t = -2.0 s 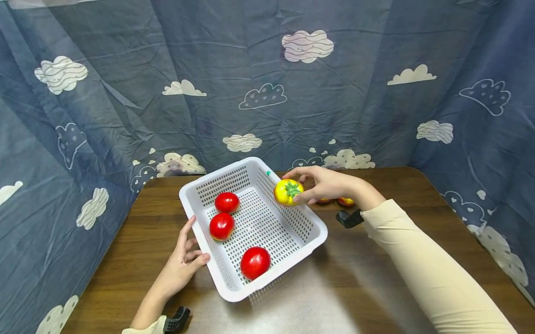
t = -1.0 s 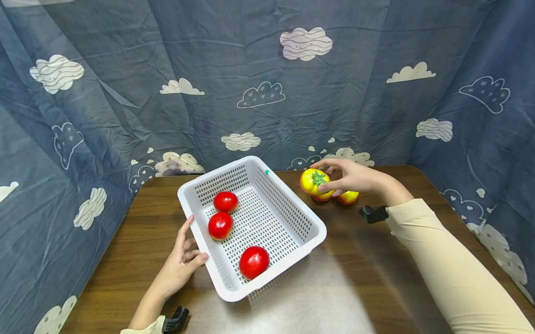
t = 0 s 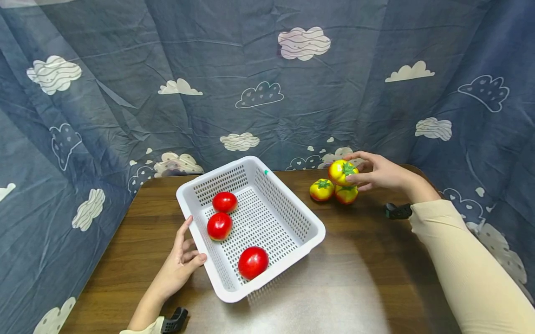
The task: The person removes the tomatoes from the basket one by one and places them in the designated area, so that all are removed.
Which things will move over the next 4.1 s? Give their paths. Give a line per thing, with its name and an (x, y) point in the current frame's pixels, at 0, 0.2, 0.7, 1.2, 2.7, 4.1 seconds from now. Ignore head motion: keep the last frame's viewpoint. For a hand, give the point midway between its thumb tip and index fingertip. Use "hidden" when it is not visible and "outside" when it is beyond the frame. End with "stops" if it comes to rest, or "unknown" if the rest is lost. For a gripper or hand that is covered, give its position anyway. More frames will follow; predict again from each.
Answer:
red and yellow tomato: (343, 173) (350, 173) (361, 177) (369, 180) (372, 192) (370, 194)
right hand: (351, 170) (358, 169) (370, 173) (378, 175) (383, 187) (385, 187)

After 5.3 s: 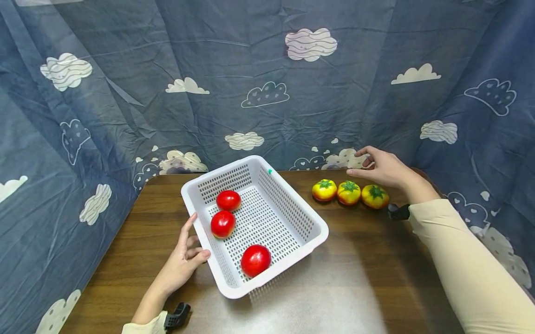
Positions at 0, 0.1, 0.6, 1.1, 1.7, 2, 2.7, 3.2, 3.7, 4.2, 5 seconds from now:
red and yellow tomato: (256, 261) (256, 261) (256, 261) (256, 261) (256, 261) (256, 261) (256, 261) (252, 262) (246, 264) (244, 267) (246, 247)
right hand: (358, 164) (353, 165) (329, 168) (308, 183) (286, 206) (278, 220) (266, 246) (263, 254) (255, 259) (254, 263) (256, 242)

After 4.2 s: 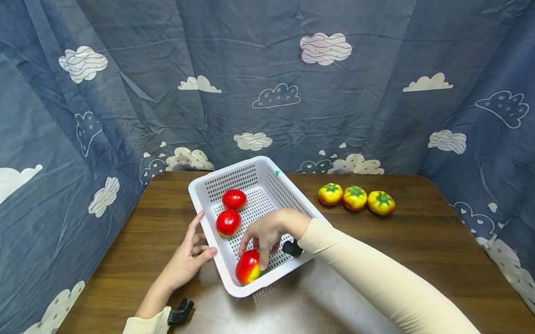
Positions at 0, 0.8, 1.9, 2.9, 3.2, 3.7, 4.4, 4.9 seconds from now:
red and yellow tomato: (249, 267) (252, 247) (259, 210) (281, 192) (292, 184) (305, 186) (321, 189) (332, 193)
right hand: (260, 263) (263, 242) (273, 207) (292, 184) (301, 176) (313, 183) (330, 185) (341, 188)

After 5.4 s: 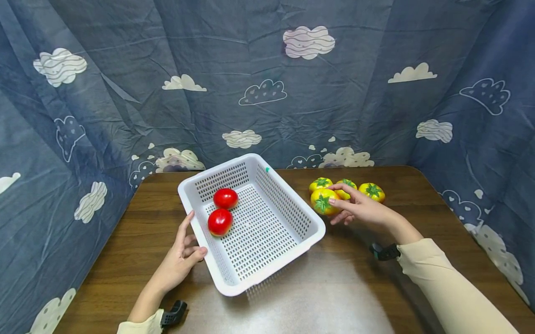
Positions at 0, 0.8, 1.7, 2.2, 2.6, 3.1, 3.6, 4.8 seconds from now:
red and yellow tomato: (325, 201) (324, 215) (325, 212) (326, 213) (326, 213) (327, 209) stops
right hand: (335, 195) (332, 207) (336, 204) (337, 207) (337, 208) (342, 194) (326, 177) (260, 190)

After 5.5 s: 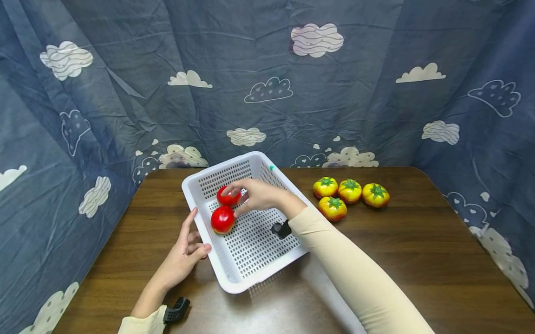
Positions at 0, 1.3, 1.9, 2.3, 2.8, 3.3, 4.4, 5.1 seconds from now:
red and yellow tomato: (222, 220) (220, 219) (223, 219) (230, 215) (240, 208) (253, 200) (276, 186) (296, 184)
right hand: (238, 206) (228, 219) (230, 219) (236, 214) (246, 206) (260, 197) (285, 183) (304, 180)

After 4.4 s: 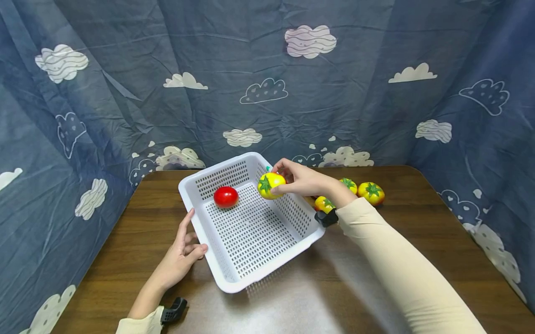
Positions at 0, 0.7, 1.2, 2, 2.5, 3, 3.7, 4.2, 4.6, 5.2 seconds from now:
red and yellow tomato: (272, 186) (292, 183) (304, 182) (332, 182) (344, 187) (353, 194) (356, 201) (354, 207) (352, 210) (351, 211)
right hand: (281, 182) (300, 179) (314, 178) (341, 179) (354, 184) (363, 190) (365, 196) (364, 202) (363, 206) (362, 208)

